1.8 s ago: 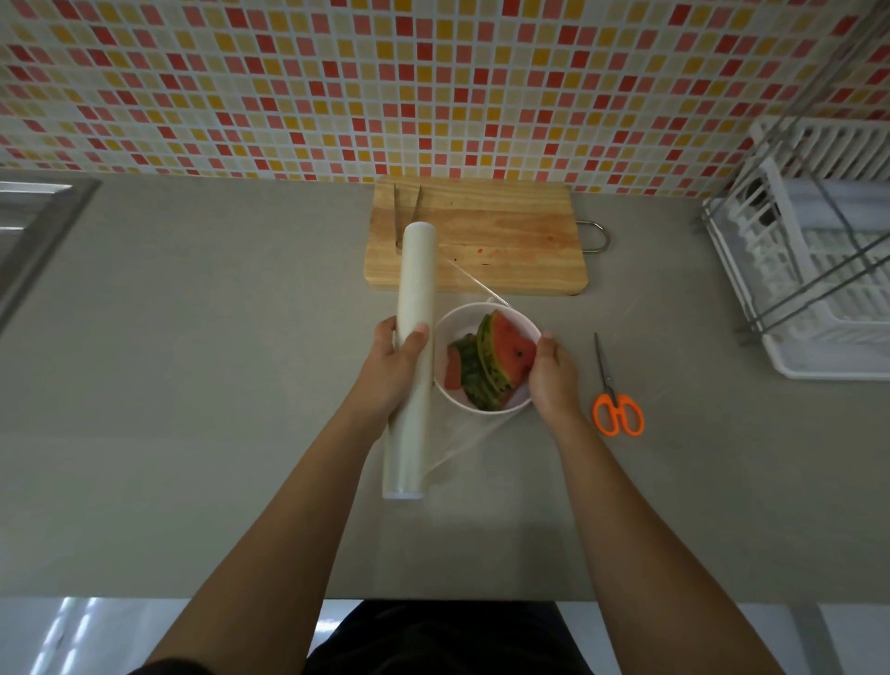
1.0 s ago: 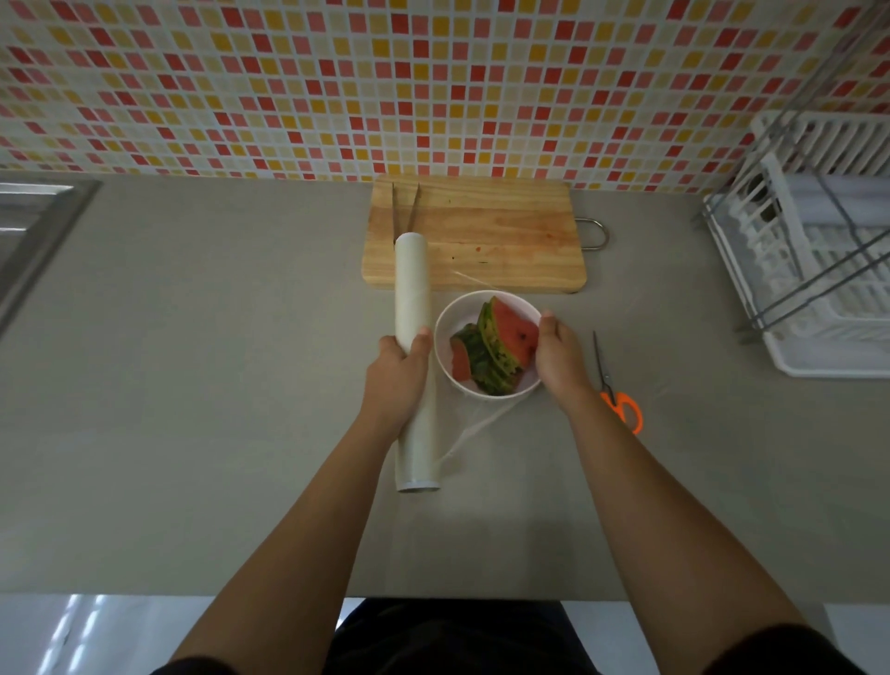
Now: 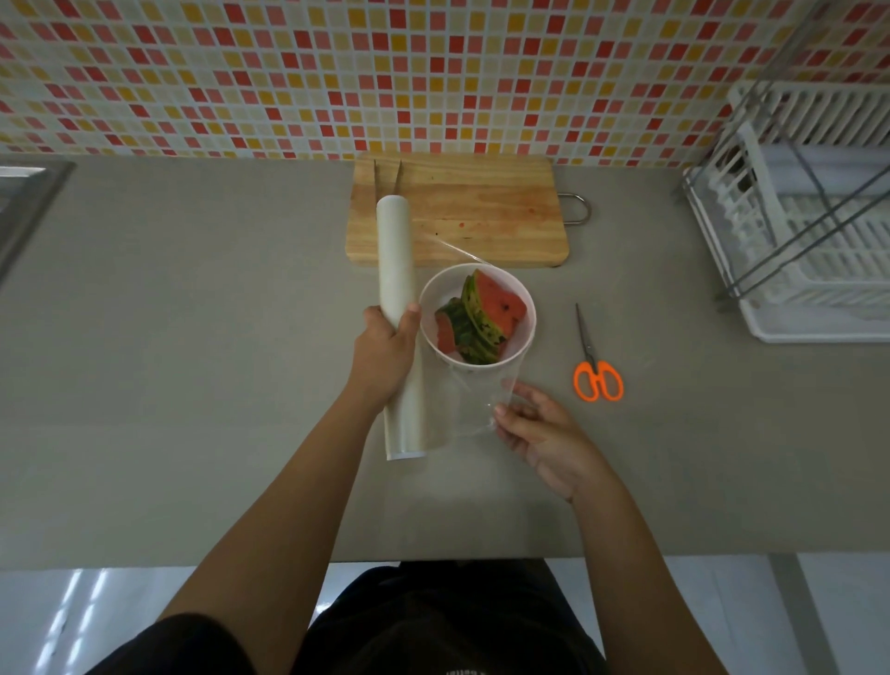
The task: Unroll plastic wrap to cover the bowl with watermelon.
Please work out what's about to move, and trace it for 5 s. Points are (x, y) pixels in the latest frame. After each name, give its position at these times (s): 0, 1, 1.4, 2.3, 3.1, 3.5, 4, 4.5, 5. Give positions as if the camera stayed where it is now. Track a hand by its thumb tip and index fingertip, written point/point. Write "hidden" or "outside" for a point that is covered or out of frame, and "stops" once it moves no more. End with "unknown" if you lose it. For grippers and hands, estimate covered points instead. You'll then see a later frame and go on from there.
left hand: (413, 302)/(394, 316) (415, 305)/(395, 317) (415, 311)/(397, 312) (397, 313)/(399, 342) (398, 313)/(397, 344) (400, 313)/(399, 343) (400, 314)/(396, 346) (397, 312)/(397, 341) (394, 307)/(403, 340)
right hand: (496, 413)/(496, 386) (562, 377)/(556, 376) (546, 309)/(524, 309) (524, 315)/(552, 337) (427, 427)/(466, 395) (433, 436)/(472, 398) (423, 431)/(464, 405) (435, 448)/(470, 408) (507, 376)/(482, 401)

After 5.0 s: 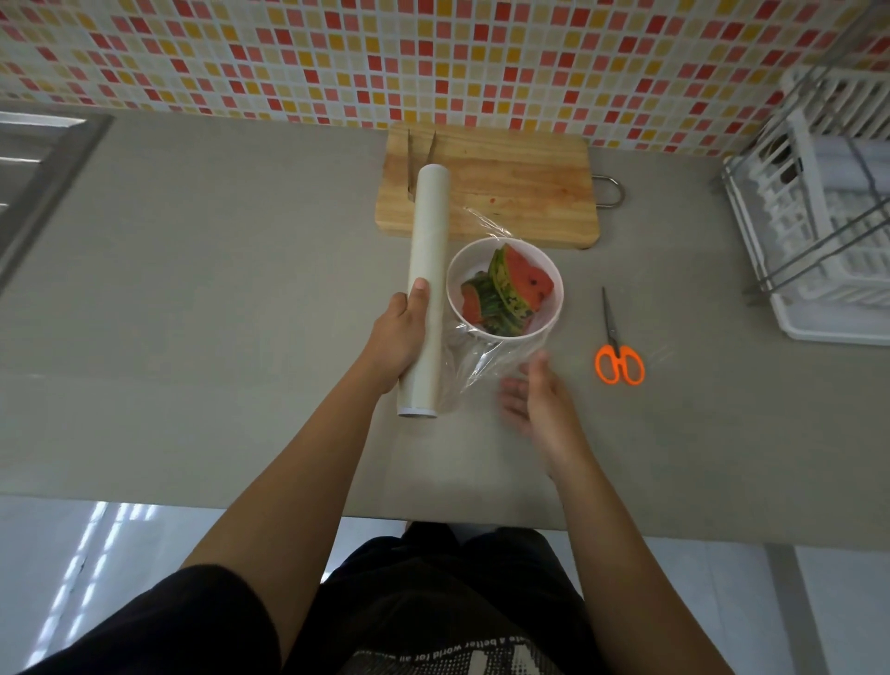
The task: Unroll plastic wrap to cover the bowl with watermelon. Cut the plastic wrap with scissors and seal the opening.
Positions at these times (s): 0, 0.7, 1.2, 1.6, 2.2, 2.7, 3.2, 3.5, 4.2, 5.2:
roll of plastic wrap: (426, 287) (416, 299) (420, 306) (418, 303) (414, 298) stops
orange-handled scissors: (615, 345) (615, 345) (615, 345) (616, 344) (551, 319) (469, 429) (435, 476) (427, 460) (430, 445) (427, 423)
left hand: (425, 273)/(430, 309) (409, 285)/(406, 300) (426, 310)/(407, 305) (417, 310)/(410, 316) (412, 308)/(407, 309) (417, 306)/(407, 323) (415, 311)/(408, 336) (415, 310)/(409, 330) (403, 301)/(408, 322) (402, 302)/(405, 320)
right hand: (531, 350)/(503, 375) (524, 344)/(509, 366) (592, 366)/(597, 350) (617, 350)/(632, 359) (538, 328)/(538, 306) (448, 443)/(466, 437) (416, 474)/(423, 494) (409, 467)/(412, 477) (416, 453)/(419, 460) (415, 434)/(417, 439)

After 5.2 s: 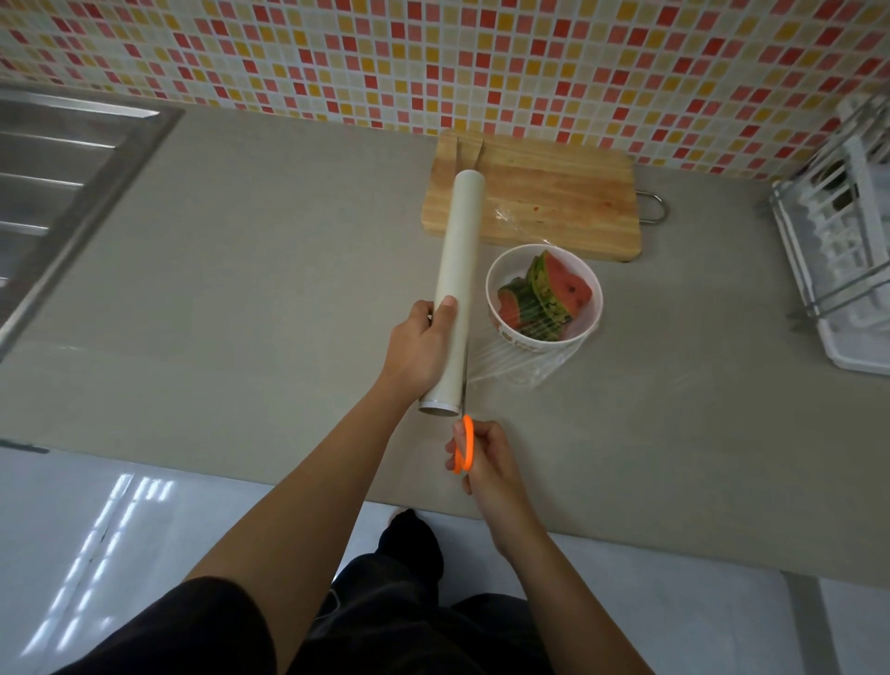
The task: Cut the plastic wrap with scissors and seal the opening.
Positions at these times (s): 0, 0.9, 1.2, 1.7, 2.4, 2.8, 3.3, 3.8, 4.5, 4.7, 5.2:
roll of plastic wrap: (455, 290) (452, 291) (453, 291) (449, 294) (432, 312) (419, 303) (400, 298) (355, 298) (330, 291) stops
orange-handled scissors: (464, 415) (466, 379) (469, 360) (468, 336) (460, 311) (442, 312) (449, 271) (432, 247) (392, 311) (394, 326) (386, 323)
left hand: (446, 297)/(446, 316) (438, 298)/(444, 319) (438, 299)/(442, 321) (434, 302)/(439, 325) (410, 318)/(420, 337) (396, 305)/(409, 326) (375, 298)/(384, 322) (328, 294)/(340, 317) (312, 292)/(317, 323) (315, 297)/(325, 305) (311, 302)/(303, 287)
right hand: (451, 426)/(452, 431) (455, 389)/(456, 399) (455, 365)/(458, 379) (449, 341)/(448, 355) (448, 314)/(443, 338) (431, 304)/(425, 331) (439, 267)/(433, 288) (423, 247)/(411, 266) (387, 311)/(407, 322) (387, 329)/(409, 331) (379, 322)/(402, 323)

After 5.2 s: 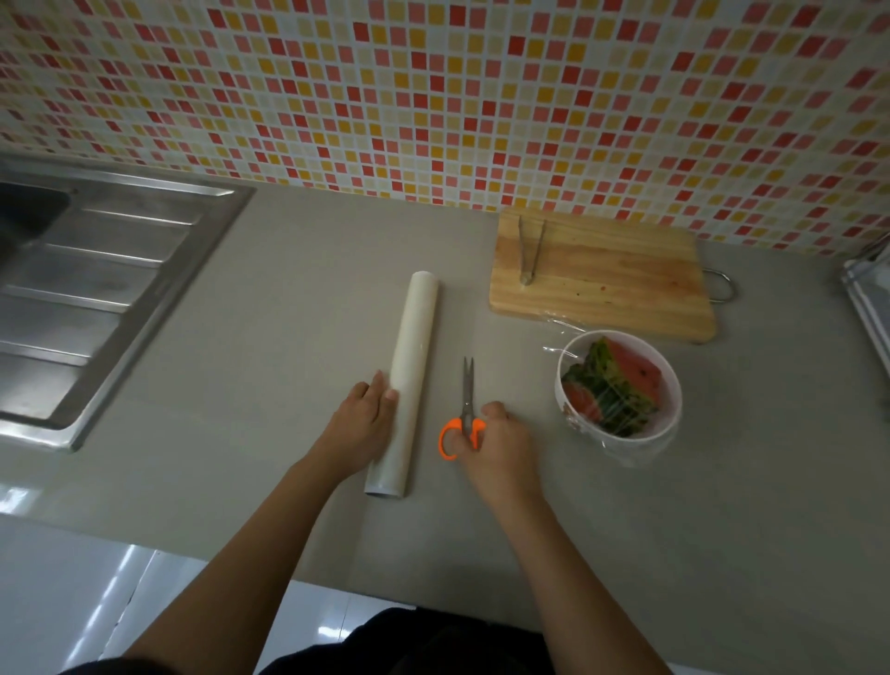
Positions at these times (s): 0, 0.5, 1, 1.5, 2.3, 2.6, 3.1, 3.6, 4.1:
white bowl of watermelon slices: (617, 387) (617, 387) (607, 410) (608, 411) (601, 405) stops
left hand: (390, 391)/(377, 371) (562, 397)/(561, 408) (536, 346)/(568, 387) (551, 345)/(552, 374) (527, 377)/(529, 405) (559, 413)/(567, 444) (529, 352)/(533, 373) (586, 321)/(579, 350) (577, 324)/(571, 350)
right hand: (462, 417)/(483, 415) (685, 327)/(661, 371) (702, 355)/(643, 379) (665, 355)/(648, 379) (666, 358)/(638, 375) (661, 361)/(638, 371) (673, 354)/(628, 371) (661, 356)/(656, 367) (656, 353)/(646, 366)

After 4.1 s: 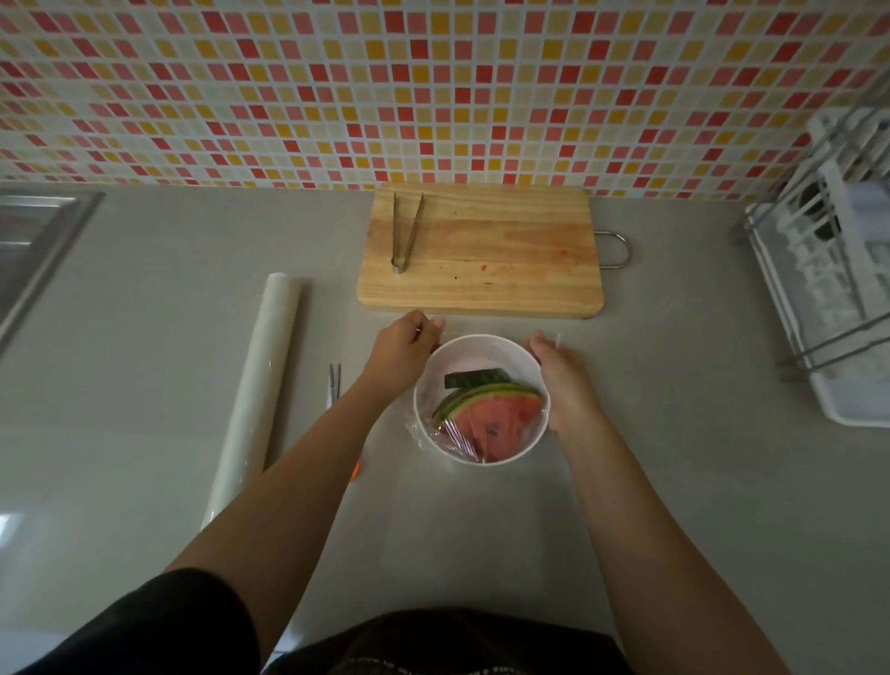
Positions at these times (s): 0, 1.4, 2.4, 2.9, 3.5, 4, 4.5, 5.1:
left hand: (438, 317)/(435, 346) (439, 359)/(445, 332) (368, 366)/(398, 376) (450, 333)/(462, 361) (439, 333)/(447, 362) (431, 327)/(429, 356) (423, 325)/(427, 348) (424, 335)/(429, 357)
right hand: (531, 337)/(518, 355) (565, 350)/(508, 346) (577, 340)/(505, 373) (529, 329)/(502, 358) (524, 325)/(493, 351) (533, 326)/(494, 348) stops

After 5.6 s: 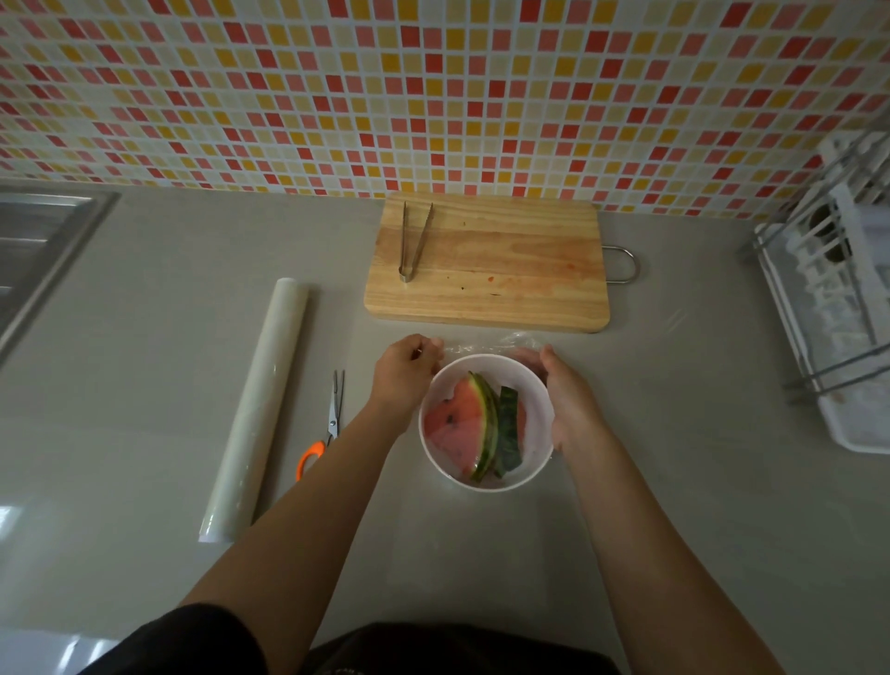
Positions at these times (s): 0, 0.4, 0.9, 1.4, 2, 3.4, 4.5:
left hand: (434, 337)/(438, 363) (445, 357)/(452, 378) (459, 382)/(471, 364) (459, 364)/(466, 372) (405, 341)/(453, 342) (423, 338)/(438, 355) (447, 346)/(463, 402)
right hand: (544, 348)/(504, 357) (535, 356)/(507, 368) (542, 378)/(542, 357) (536, 360)/(516, 365) (576, 337)/(506, 356) (605, 355)/(578, 387) (556, 347)/(518, 405)

